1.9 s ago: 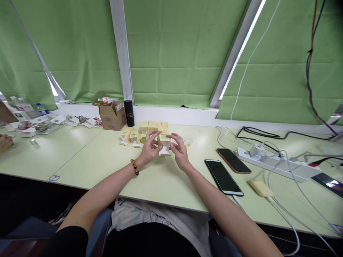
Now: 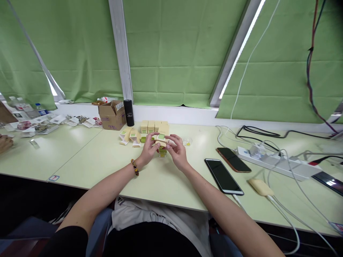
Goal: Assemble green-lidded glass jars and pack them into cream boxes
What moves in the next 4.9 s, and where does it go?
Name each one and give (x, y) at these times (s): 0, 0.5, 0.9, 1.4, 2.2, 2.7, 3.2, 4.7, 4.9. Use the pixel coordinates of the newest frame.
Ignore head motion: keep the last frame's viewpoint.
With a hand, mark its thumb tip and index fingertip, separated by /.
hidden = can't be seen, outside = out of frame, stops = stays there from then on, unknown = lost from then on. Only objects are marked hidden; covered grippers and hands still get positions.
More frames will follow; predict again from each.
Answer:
small cream cardboard box: (161, 140) (161, 140) (161, 140) (162, 139) (161, 131) (155, 132) (153, 136) (153, 152) (157, 155)
green-lidded glass jar: (162, 152) (162, 152) (162, 152) (162, 152) (162, 152) (162, 152) (162, 152) (169, 141) (166, 139)
left hand: (161, 143)/(159, 135) (161, 142)/(158, 135) (160, 141)/(158, 135) (162, 144)/(159, 136) (160, 142)/(158, 133) (157, 136)/(152, 133) (151, 139)/(149, 132) (151, 145)/(153, 139) (154, 147)/(157, 141)
right hand: (167, 145)/(165, 137) (166, 145)/(165, 138) (165, 146)/(165, 138) (165, 144)/(166, 138) (165, 145)/(166, 134) (165, 147)/(163, 141) (170, 150)/(167, 147) (169, 144)/(170, 138) (167, 143)/(169, 136)

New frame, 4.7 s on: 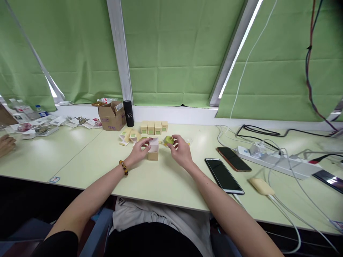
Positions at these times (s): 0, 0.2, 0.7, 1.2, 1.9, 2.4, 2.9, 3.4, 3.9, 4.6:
small cream cardboard box: (153, 152) (157, 155) (159, 157) stops
green-lidded glass jar: (169, 141) (166, 139) (161, 148) (158, 152) (159, 155) (159, 155) hidden hidden hidden hidden
left hand: (151, 145)/(153, 139) (154, 148)/(157, 141) (151, 151)/(158, 141) (151, 153)/(158, 141) (153, 152)/(158, 142) (156, 150)/(155, 144) (156, 152)/(155, 144) (156, 153)/(155, 151) (153, 153)/(156, 149) (154, 156)/(155, 155)
right hand: (169, 144)/(170, 139) (167, 143)/(169, 136) (163, 150)/(162, 144) (162, 151)/(160, 152) (162, 148)/(161, 149) (163, 151)/(165, 143) (161, 152)/(164, 143) (164, 154)/(162, 149) (163, 154)/(162, 153) (163, 157)/(161, 157)

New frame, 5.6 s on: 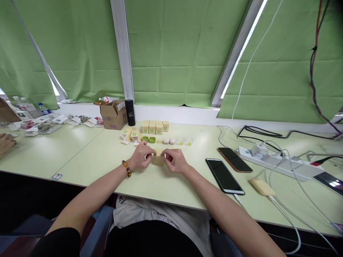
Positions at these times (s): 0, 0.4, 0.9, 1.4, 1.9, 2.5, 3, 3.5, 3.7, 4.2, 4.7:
small cream cardboard box: (158, 158) (158, 155) (159, 152) (159, 150) (161, 151) (168, 130) stops
left hand: (150, 155)/(155, 156) (147, 151)/(151, 153) (148, 151)/(153, 148) (149, 149)/(152, 146) (159, 153)/(165, 144) (168, 129)/(171, 123) (164, 130)/(170, 125) (153, 150)/(156, 151) (154, 151)/(156, 153) (154, 152)/(155, 155) (154, 152)/(155, 156)
right hand: (165, 159)/(163, 158) (170, 153)/(168, 145) (167, 151)/(168, 147) (171, 153)/(170, 152) (169, 154)/(169, 153) (168, 154)/(169, 153) (170, 151)/(169, 150) (171, 139)/(167, 136) stops

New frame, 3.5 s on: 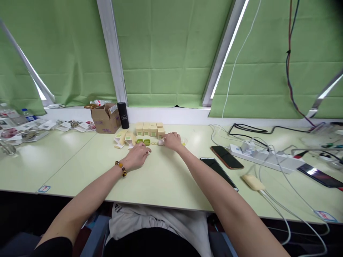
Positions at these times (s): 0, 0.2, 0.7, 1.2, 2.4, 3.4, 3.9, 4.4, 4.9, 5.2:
green square jar lid: (147, 142) (147, 142) (147, 142) (147, 142) (148, 142) (157, 146) (157, 146) (157, 148) (145, 140) (146, 141)
left hand: (148, 153)/(151, 154) (149, 154)/(151, 156) (149, 155)/(150, 158) (150, 155)/(150, 158) (147, 144)/(151, 137) (156, 147)/(156, 146) (152, 142)/(159, 147) (158, 153)/(160, 142) (142, 138)/(147, 137) (143, 138)/(149, 137)
right hand: (165, 140)/(161, 138) (163, 139)/(161, 137) (164, 139)/(163, 136) (164, 138)/(162, 136) (156, 156)/(156, 154) (155, 152)/(159, 145) (156, 151)/(159, 143) (158, 152)/(157, 142) (161, 147)/(158, 145) (156, 144)/(155, 143)

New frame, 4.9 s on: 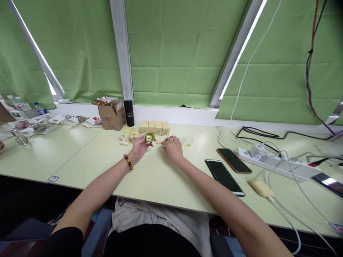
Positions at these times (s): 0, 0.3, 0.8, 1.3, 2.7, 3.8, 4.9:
green square jar lid: (150, 138) (151, 139) (151, 138) (156, 140) (161, 148) stops
tiny lid insert: hidden (159, 140) (161, 141) (164, 145) (163, 148) hidden hidden
left hand: (148, 135)/(152, 135) (149, 136)/(154, 135) (148, 136)/(155, 134) (158, 146)/(155, 136) (163, 154)/(163, 143) (163, 151)/(162, 138) (160, 144)/(159, 147)

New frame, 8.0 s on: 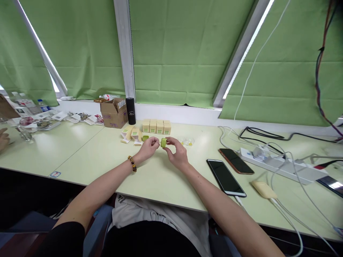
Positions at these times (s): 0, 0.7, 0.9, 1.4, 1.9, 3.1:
left hand: (161, 141)/(159, 144) (162, 141)/(161, 145) (163, 141)/(161, 145) (163, 148)/(163, 138) (165, 150)/(165, 140) (165, 151)/(166, 140)

